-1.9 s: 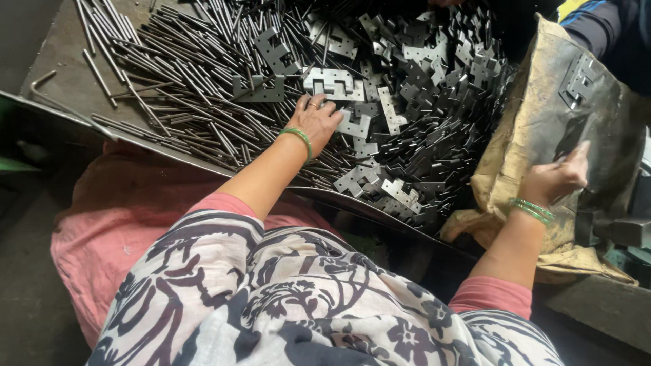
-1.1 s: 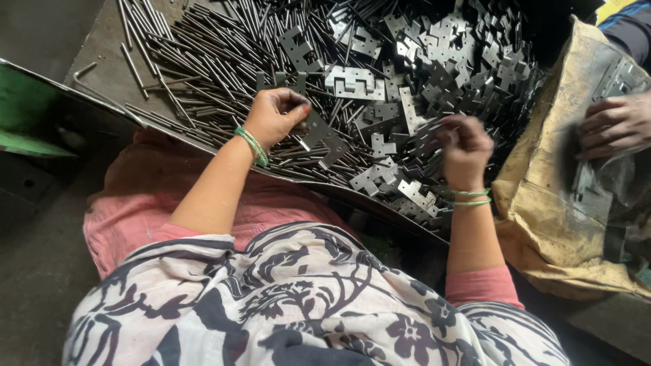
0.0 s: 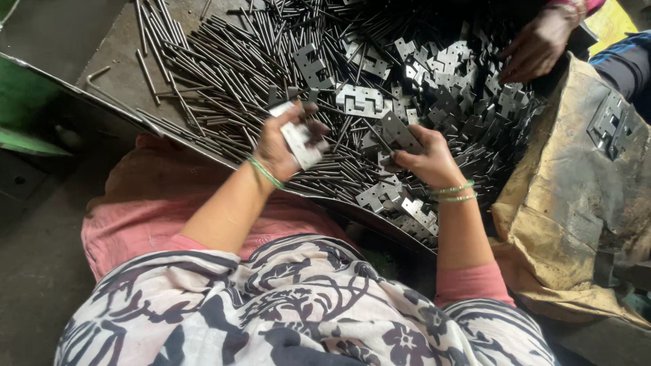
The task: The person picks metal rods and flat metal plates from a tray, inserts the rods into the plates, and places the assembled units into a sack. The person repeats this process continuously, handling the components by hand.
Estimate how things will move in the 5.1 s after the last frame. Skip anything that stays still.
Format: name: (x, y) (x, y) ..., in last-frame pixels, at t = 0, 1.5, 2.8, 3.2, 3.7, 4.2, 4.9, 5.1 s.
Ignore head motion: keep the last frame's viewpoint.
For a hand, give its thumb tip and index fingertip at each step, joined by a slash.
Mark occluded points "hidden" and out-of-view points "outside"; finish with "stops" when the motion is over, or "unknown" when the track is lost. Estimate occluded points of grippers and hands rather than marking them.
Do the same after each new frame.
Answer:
notched steel hinge plate: (300, 140) (582, 203) hidden hidden hidden hidden hidden hidden
notched steel hinge plate: (400, 133) (589, 211) hidden hidden hidden hidden hidden hidden
notched steel hinge plate: (286, 99) (300, 98) (235, 101) (328, 141) (602, 172) (583, 189) stops
notched steel hinge plate: (413, 117) (414, 121) (362, 96) (332, 146) (607, 171) (588, 197) stops
notched steel hinge plate: (359, 96) (359, 96) (359, 96) (359, 96) (359, 96) (359, 96) (348, 121) (337, 181)
left hand: (297, 104)/(313, 106) (299, 123)/(303, 104) (223, 56)/(249, 59) (312, 99)/(336, 115) (338, 125)/(331, 104) (294, 143)/(289, 115) (318, 140)/(310, 120) (331, 155)/(328, 145)
right hand: (390, 156)/(388, 138) (413, 148)/(417, 127) (356, 112)/(354, 95) (337, 173)/(336, 137) (597, 174)/(615, 157) (481, 129)/(493, 117) (350, 130)/(361, 121) (358, 132)/(364, 126)

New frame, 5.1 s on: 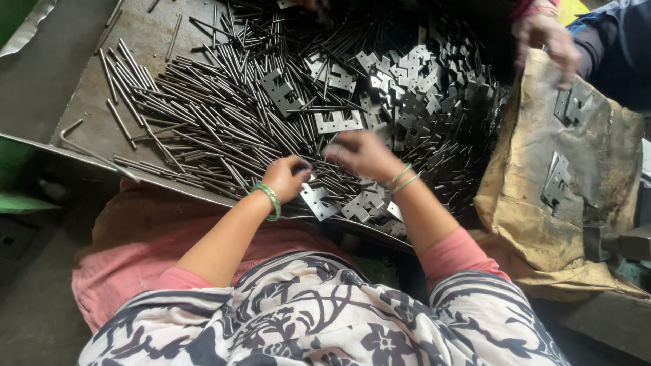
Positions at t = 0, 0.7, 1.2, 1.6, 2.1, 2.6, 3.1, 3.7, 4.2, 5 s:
notched steel hinge plate: (318, 201) (274, 174) (290, 182) (299, 186) (275, 170) (413, 152) (552, 190) (552, 190) (552, 190) hidden
notched steel hinge plate: (338, 122) (338, 122) (338, 122) (338, 122) (338, 122) (338, 122) (338, 122) (332, 123) (323, 121) (325, 170)
notched steel hinge plate: hidden (402, 128) (373, 140) hidden hidden hidden hidden hidden hidden hidden
notched steel hinge plate: hidden hidden (373, 63) (370, 71) (355, 123) (411, 143) (560, 201) (560, 201) (560, 201) hidden
left hand: (311, 175)/(308, 164) (263, 149)/(268, 148) (286, 180)/(281, 171) (287, 187)/(291, 180) (259, 130)/(288, 140) (333, 180)/(325, 149) (277, 181)/(262, 160) (289, 185)/(280, 164) (304, 177)/(302, 155) (312, 165)/(318, 149)
right hand: (334, 150)/(340, 143) (419, 110)/(420, 107) (376, 121)/(372, 115) (370, 97)/(368, 72) (357, 144)/(357, 127) (432, 167)/(431, 147) (499, 158)/(497, 137) (335, 142)/(347, 122) (332, 136)/(328, 112) (352, 166)/(338, 140)

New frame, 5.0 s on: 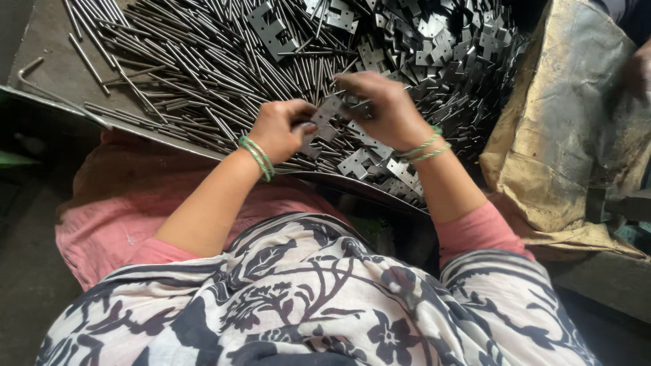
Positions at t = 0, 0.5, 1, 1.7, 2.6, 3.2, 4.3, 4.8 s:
notched steel hinge plate: (323, 124) (243, 72) (312, 135) (311, 151) (557, 159) (557, 159) hidden hidden
notched steel hinge plate: hidden (379, 132) (382, 138) (319, 156) (565, 166) (565, 166) hidden hidden
dark notched hinge plate: (273, 29) (273, 29) (273, 29) (273, 29) (273, 29) (275, 50) hidden (309, 134)
notched steel hinge plate: hidden hidden hidden hidden hidden hidden (363, 168) (392, 141)
left hand: (310, 124)/(316, 106) (265, 105)/(257, 73) (299, 134)/(305, 125) (310, 109)/(334, 121) (240, 118)/(225, 88) (242, 112)/(231, 89) (292, 132)/(294, 124) (298, 140)/(304, 134)
right hand: (353, 123)/(337, 94) (390, 163)/(387, 121) (391, 140)/(398, 127) (337, 152)/(328, 112) (418, 77)/(412, 61) (293, 73)/(286, 57) (373, 168)/(352, 156) (387, 156)/(393, 145)

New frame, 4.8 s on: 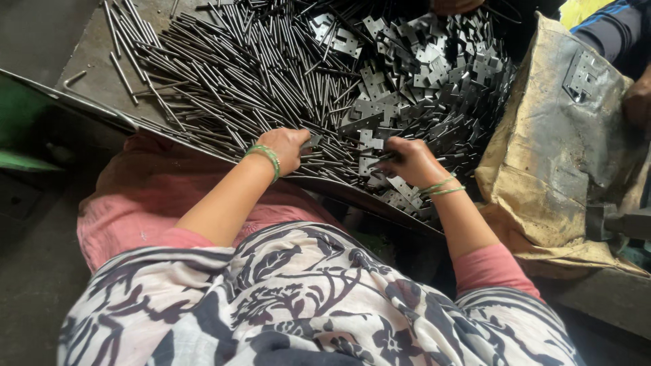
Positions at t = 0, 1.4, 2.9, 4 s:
dark notched hinge plate: (308, 143) (400, 123) (498, 147) (498, 147)
notched steel hinge plate: (387, 148) (405, 126) (503, 154) (503, 154)
notched steel hinge plate: (339, 39) (339, 39) (325, 24) (327, 29)
left hand: (298, 150)/(304, 145) (355, 162)/(350, 128) (224, 115)/(216, 102) (229, 115)/(220, 111)
right hand: (383, 167)/(389, 157) (427, 144)/(430, 119) (324, 35)/(337, 6) (335, 46)/(331, 27)

